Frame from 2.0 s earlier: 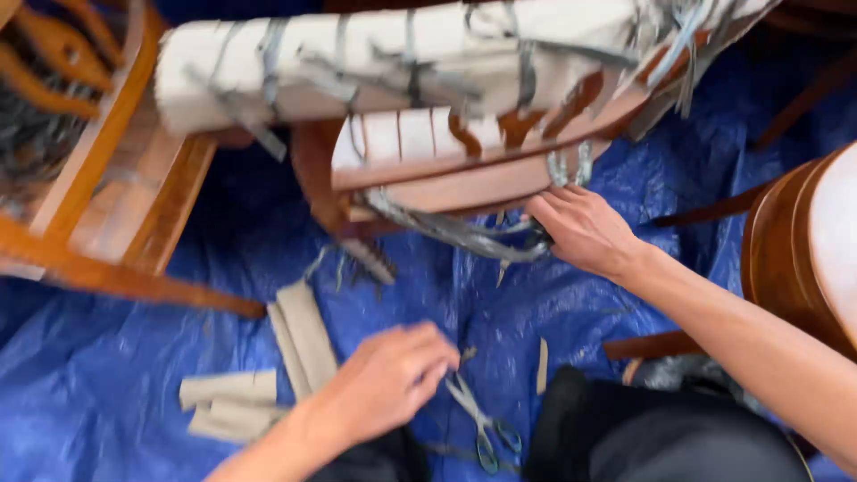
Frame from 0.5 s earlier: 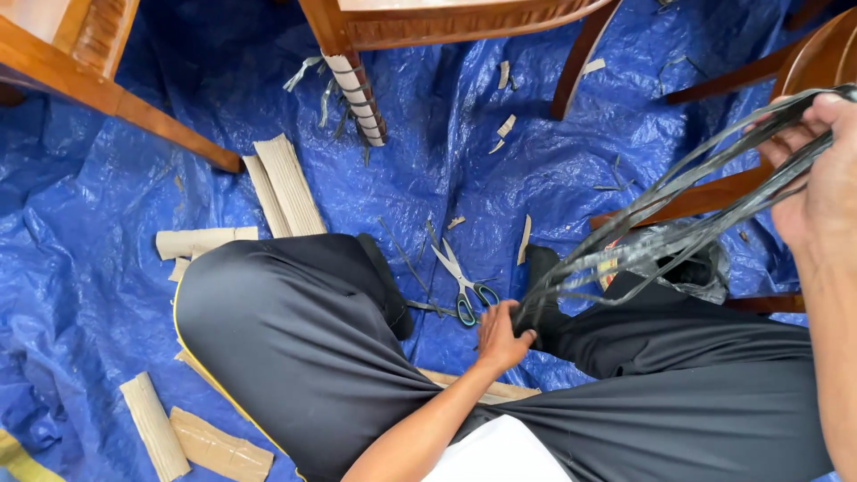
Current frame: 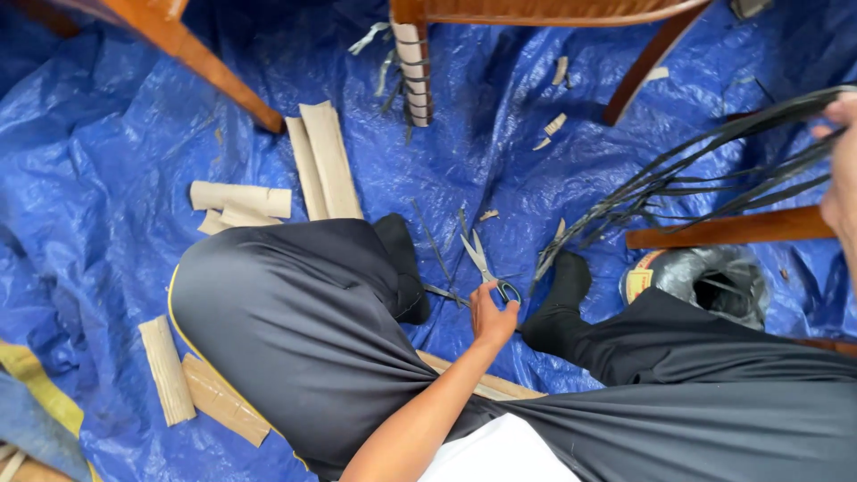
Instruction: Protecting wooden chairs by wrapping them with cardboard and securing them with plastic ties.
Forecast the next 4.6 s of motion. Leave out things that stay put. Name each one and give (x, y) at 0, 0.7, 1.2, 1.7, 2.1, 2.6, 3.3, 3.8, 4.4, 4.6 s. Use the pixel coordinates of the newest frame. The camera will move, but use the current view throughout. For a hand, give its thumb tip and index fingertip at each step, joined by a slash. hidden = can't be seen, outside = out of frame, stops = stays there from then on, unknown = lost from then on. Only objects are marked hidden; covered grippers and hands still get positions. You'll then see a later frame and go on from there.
bundle of dark plastic ties: (696, 174) (636, 171) (606, 155) stops
short pale cardboard piece: hidden (245, 263) (245, 263) (250, 251) (221, 256) (255, 232) (302, 224) stops
narrow pale cardboard strip: (205, 245) (205, 245) (205, 245) (205, 245) (205, 245) (205, 245) (205, 245) (205, 245) (227, 234) (226, 258)
folded brown cardboard piece: hidden (215, 335) (215, 335) (215, 335) (215, 335) (215, 335) (207, 326) (198, 328) (215, 318) (215, 318)
left hand: (515, 303)/(494, 283) (333, 328)/(335, 319) (286, 298)/(267, 293) (289, 262)/(280, 268) (261, 281)/(259, 283) (269, 272)/(265, 269) (263, 321)/(239, 320) (245, 309)/(223, 306) (274, 234)/(257, 246) (259, 266)/(259, 266)
right hand: (820, 117)/(803, 113) (627, 244)/(641, 234) (555, 256)/(582, 227) (539, 266)/(560, 237) (533, 262)/(558, 231) (534, 253)/(551, 230) (527, 262)/(528, 241) (532, 256)/(534, 229) (538, 247)/(544, 219) (543, 247)/(551, 219)

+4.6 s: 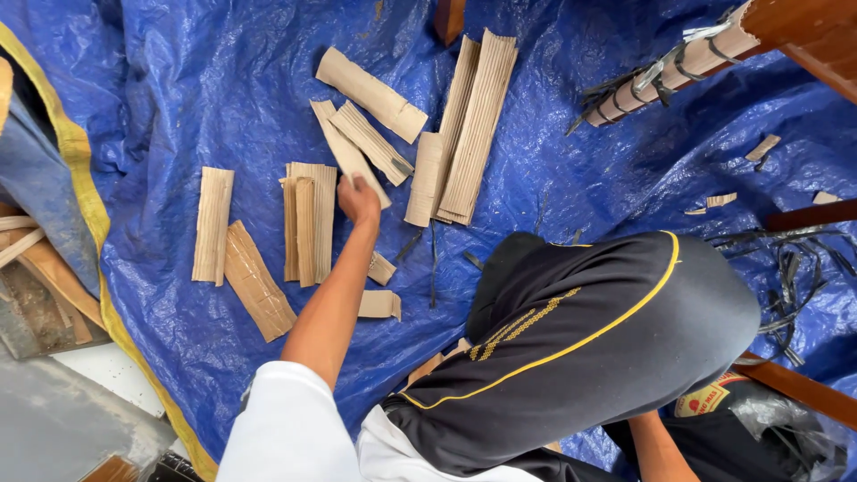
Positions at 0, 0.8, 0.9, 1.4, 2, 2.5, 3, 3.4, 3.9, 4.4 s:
narrow pale cardboard strip: (348, 154) outside outside outside outside outside outside outside outside outside
left hand: (359, 174)/(355, 173) outside outside outside outside outside outside outside outside outside
right hand: (644, 329)/(673, 310) outside outside outside outside outside outside outside outside outside

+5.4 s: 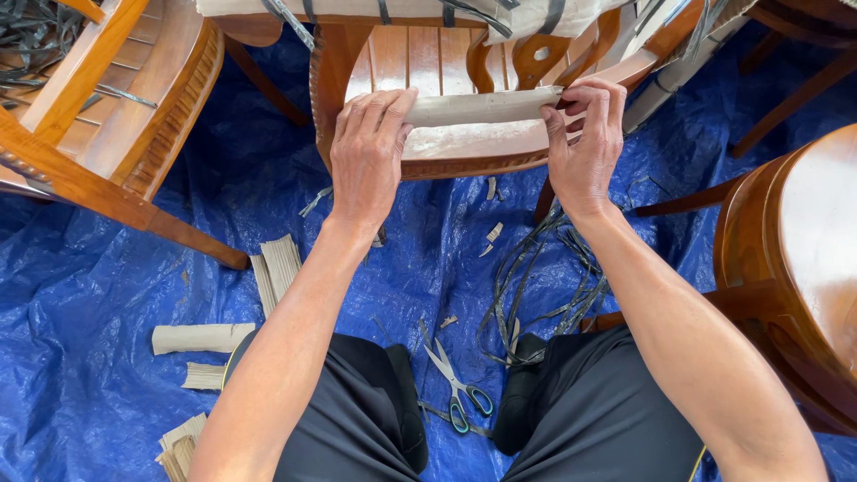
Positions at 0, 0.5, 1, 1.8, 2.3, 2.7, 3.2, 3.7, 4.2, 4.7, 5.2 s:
narrow pale cardboard strip: (475, 108) (471, 117) (325, 294) hidden hidden hidden hidden hidden hidden hidden hidden
large corrugated cardboard sheet: hidden hidden hidden outside (575, 173) (500, 282) (467, 291) (484, 283) (461, 199) (510, 145) (471, 132)
left hand: (407, 128)/(411, 91) (402, 133)/(402, 123) (273, 303)/(274, 295) (177, 299)/(173, 290) (608, 362)/(580, 256) (537, 347)/(523, 297) (502, 312)/(475, 265) (443, 285)/(462, 264) (410, 196)/(427, 183) (357, 196)/(369, 153) (347, 140)/(332, 133)
right hand: (540, 105)/(564, 97) (547, 122)/(564, 90) outside outside (596, 286)/(610, 278) (508, 377)/(516, 335) (509, 384)/(514, 354) (604, 219)/(630, 152) (576, 205)/(591, 176) (630, 135)/(640, 130) (605, 106)/(598, 110)

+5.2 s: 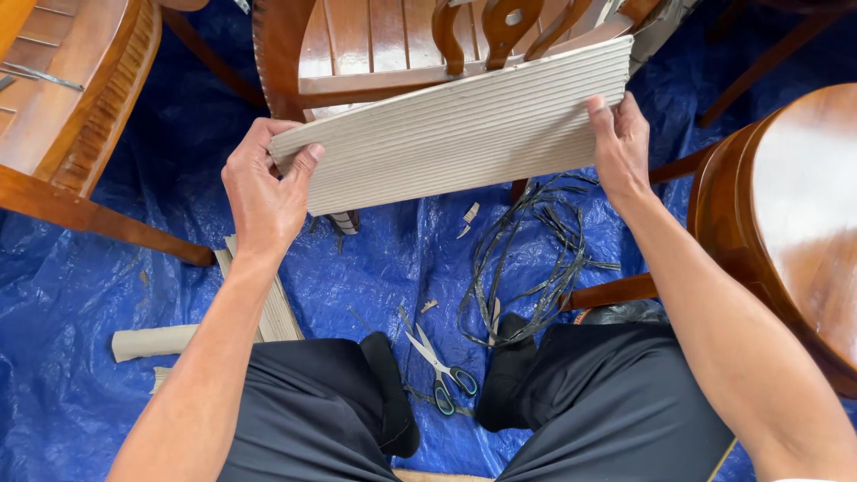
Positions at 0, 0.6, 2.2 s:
large corrugated cardboard sheet: (458, 131) (472, 121) (490, 196)
left hand: (323, 145)/(306, 137) (316, 117)/(291, 114) (442, 286)/(443, 256)
right hand: (597, 99)/(589, 103) (621, 55)/(614, 81) (583, 130)/(585, 131)

